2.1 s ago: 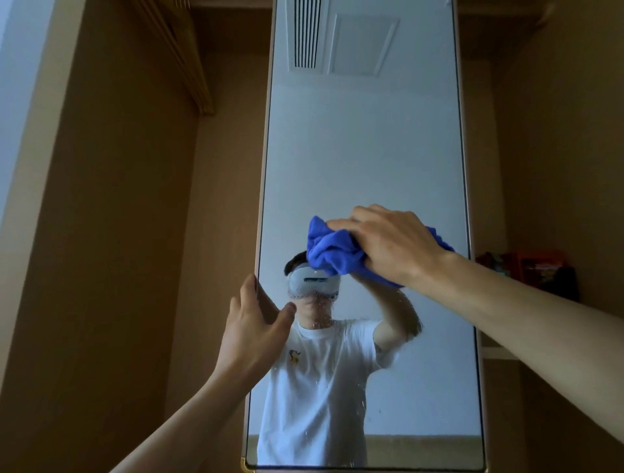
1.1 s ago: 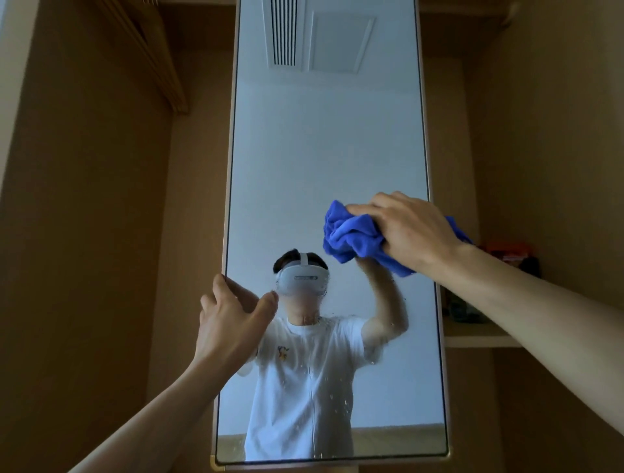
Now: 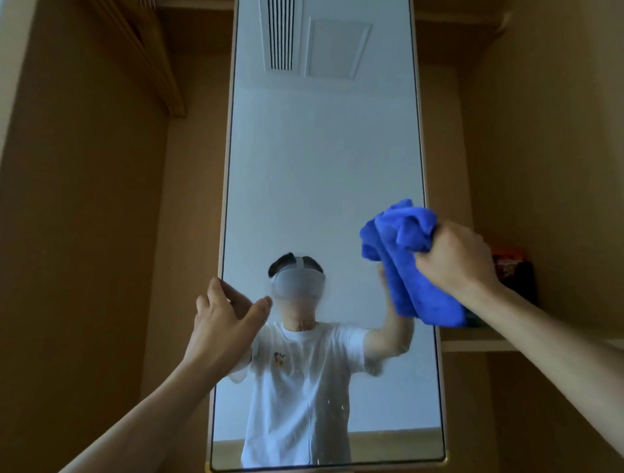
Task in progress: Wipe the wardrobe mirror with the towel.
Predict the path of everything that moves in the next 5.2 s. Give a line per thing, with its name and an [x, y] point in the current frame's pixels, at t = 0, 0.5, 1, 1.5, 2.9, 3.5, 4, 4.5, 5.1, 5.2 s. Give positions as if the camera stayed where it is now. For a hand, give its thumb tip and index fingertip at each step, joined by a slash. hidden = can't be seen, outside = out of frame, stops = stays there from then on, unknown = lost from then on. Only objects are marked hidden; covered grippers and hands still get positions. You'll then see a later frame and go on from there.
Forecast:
blue towel: [413, 258] [404, 240] [295, 248] [232, 252] [251, 265] [247, 298] [236, 273] [243, 315] [286, 326] [288, 326]
left hand: [266, 299]/[227, 287] [272, 297]/[219, 269] [264, 306]/[222, 265] [240, 321]/[232, 271] [235, 378]/[229, 336] [237, 386]/[232, 336] [236, 388]/[227, 332] [237, 393]/[230, 336] [241, 373]/[229, 347] [242, 372]/[219, 337]
right hand: [420, 242]/[423, 247] [421, 229]/[423, 232] [301, 232]/[302, 216] [245, 240]/[247, 225] [257, 265]/[246, 240] [265, 301]/[251, 285] [243, 272]/[240, 257] [254, 312]/[237, 290] [303, 316]/[275, 298] [300, 315]/[270, 299]

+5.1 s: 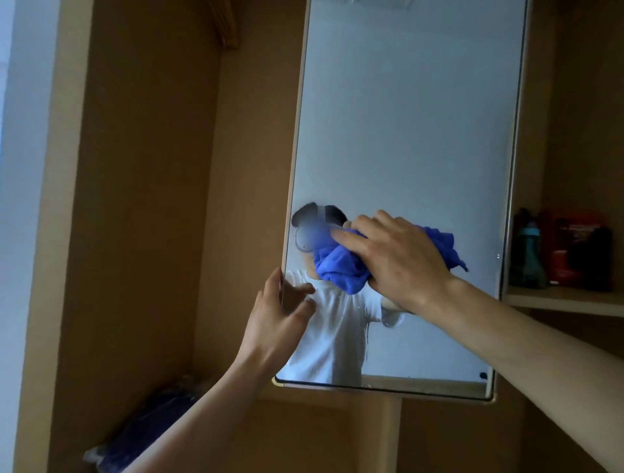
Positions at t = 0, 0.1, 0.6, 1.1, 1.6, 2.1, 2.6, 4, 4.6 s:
blue towel: [353, 261] [355, 261] [393, 215] [411, 242] [436, 240] [456, 225] [472, 242] [467, 246] [324, 236]
left hand: [308, 299]/[295, 275] [309, 298]/[285, 266] [326, 289]/[281, 265] [329, 287]/[280, 266] [334, 285]/[283, 269] [339, 277]/[294, 275] [336, 279]/[284, 270] [323, 287]/[281, 258] [305, 301]/[285, 262]
right hand: [372, 253]/[343, 235] [369, 252]/[338, 235] [400, 212]/[384, 195] [418, 231]/[397, 219] [448, 234]/[427, 215] [465, 224]/[446, 198] [483, 246]/[462, 218] [484, 235]/[478, 222] [338, 231]/[341, 209]

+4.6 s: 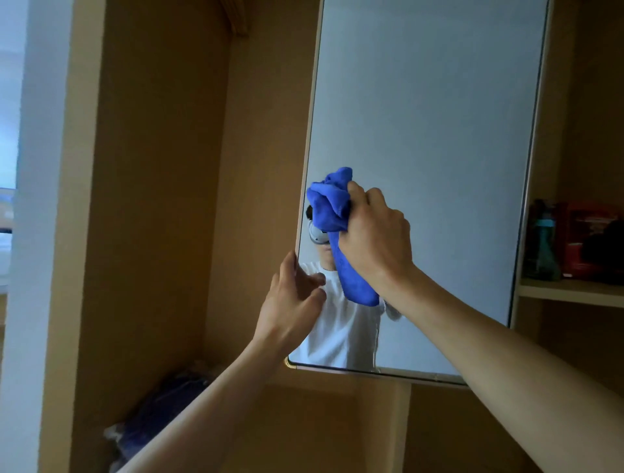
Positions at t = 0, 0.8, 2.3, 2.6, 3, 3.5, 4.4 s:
blue towel: [337, 224] [320, 224] [328, 271] [328, 306] [364, 242] [368, 292] [368, 268]
left hand: [318, 289]/[298, 250] [305, 293]/[296, 259] [311, 339]/[313, 308] [316, 337]/[300, 296] [314, 336]/[300, 296] [323, 322]/[292, 291] [322, 326]/[294, 291]
right hand: [351, 220]/[354, 198] [327, 232]/[318, 211] [343, 266]/[325, 241] [341, 306]/[320, 279] [369, 243]/[359, 219] [383, 290]/[362, 271] [389, 278]/[382, 256]

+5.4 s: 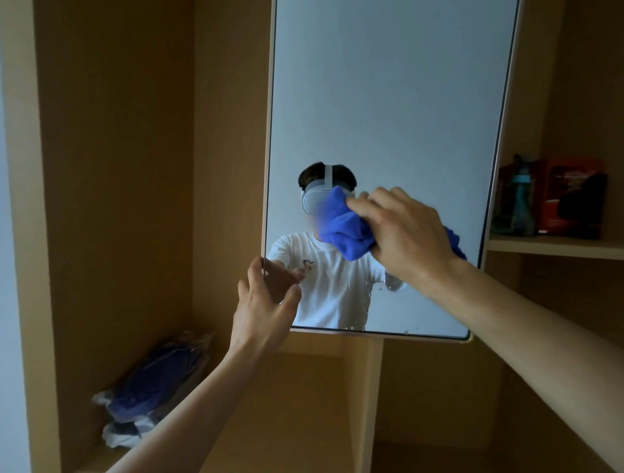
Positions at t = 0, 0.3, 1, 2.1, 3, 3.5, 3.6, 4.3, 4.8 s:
blue towel: [354, 226] [352, 263] [394, 231] [448, 246] [470, 243] [429, 238] [405, 234] [312, 226] [321, 227]
left hand: [294, 285]/[260, 253] [294, 282]/[258, 252] [311, 268]/[258, 239] [310, 271]/[257, 239] [302, 273]/[261, 239] [301, 276]/[262, 241] [299, 277]/[262, 240] [293, 279]/[261, 240] [289, 284]/[257, 240]
right hand: [372, 229]/[358, 208] [368, 260]/[346, 238] [403, 237]/[392, 212] [449, 251]/[442, 224] [486, 237]/[479, 203] [439, 228]/[439, 202] [415, 225]/[416, 201] [330, 227]/[330, 196] [339, 229]/[331, 201]

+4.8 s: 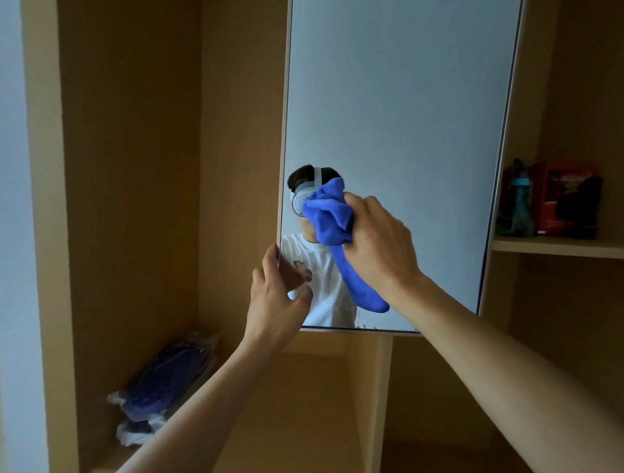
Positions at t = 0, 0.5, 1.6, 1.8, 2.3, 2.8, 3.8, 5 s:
blue towel: [335, 230] [398, 231] [391, 213] [390, 214] [372, 220] [297, 228] [298, 296] [305, 325]
left hand: [304, 285]/[273, 243] [310, 286]/[274, 242] [312, 277]/[277, 242] [305, 267]/[283, 246] [303, 279]/[285, 251] [300, 287]/[281, 245] [245, 283]/[280, 285] [268, 286]/[285, 284]
right hand: [353, 231]/[345, 205] [409, 219]/[402, 202] [407, 202]/[395, 185] [406, 204]/[397, 187] [382, 209]/[379, 195] [316, 224]/[312, 204] [320, 294]/[297, 271] [308, 331]/[296, 301]

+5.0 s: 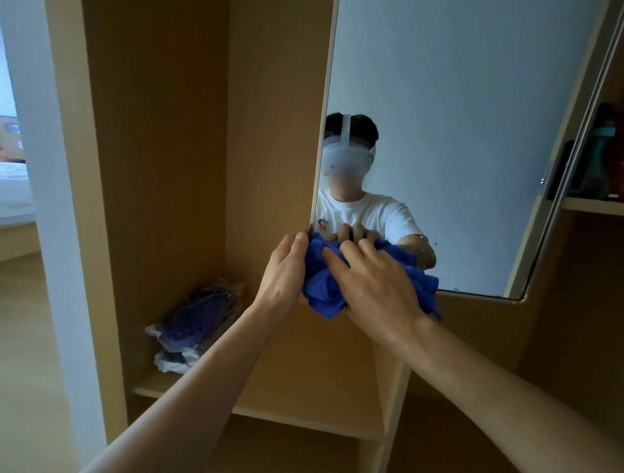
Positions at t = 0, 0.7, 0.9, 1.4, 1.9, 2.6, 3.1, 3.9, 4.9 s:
blue towel: [339, 275] [387, 212] [382, 255] [401, 248] [423, 247] [471, 228] [480, 262] [516, 223] [539, 266]
left hand: [302, 233]/[319, 232] [312, 244]/[317, 233] [316, 248]/[316, 232] [321, 259]/[310, 230] [329, 259]/[312, 230] [342, 261]/[305, 227] [347, 264]/[304, 230] [349, 268]/[303, 231] [344, 266]/[304, 230]
right hand: [342, 281]/[331, 250] [407, 219]/[391, 190] [400, 257]/[380, 233] [413, 254]/[398, 223] [440, 245]/[422, 221] [476, 237]/[469, 203] [494, 258]/[472, 235] [526, 231]/[528, 195] [545, 250]/[566, 230]

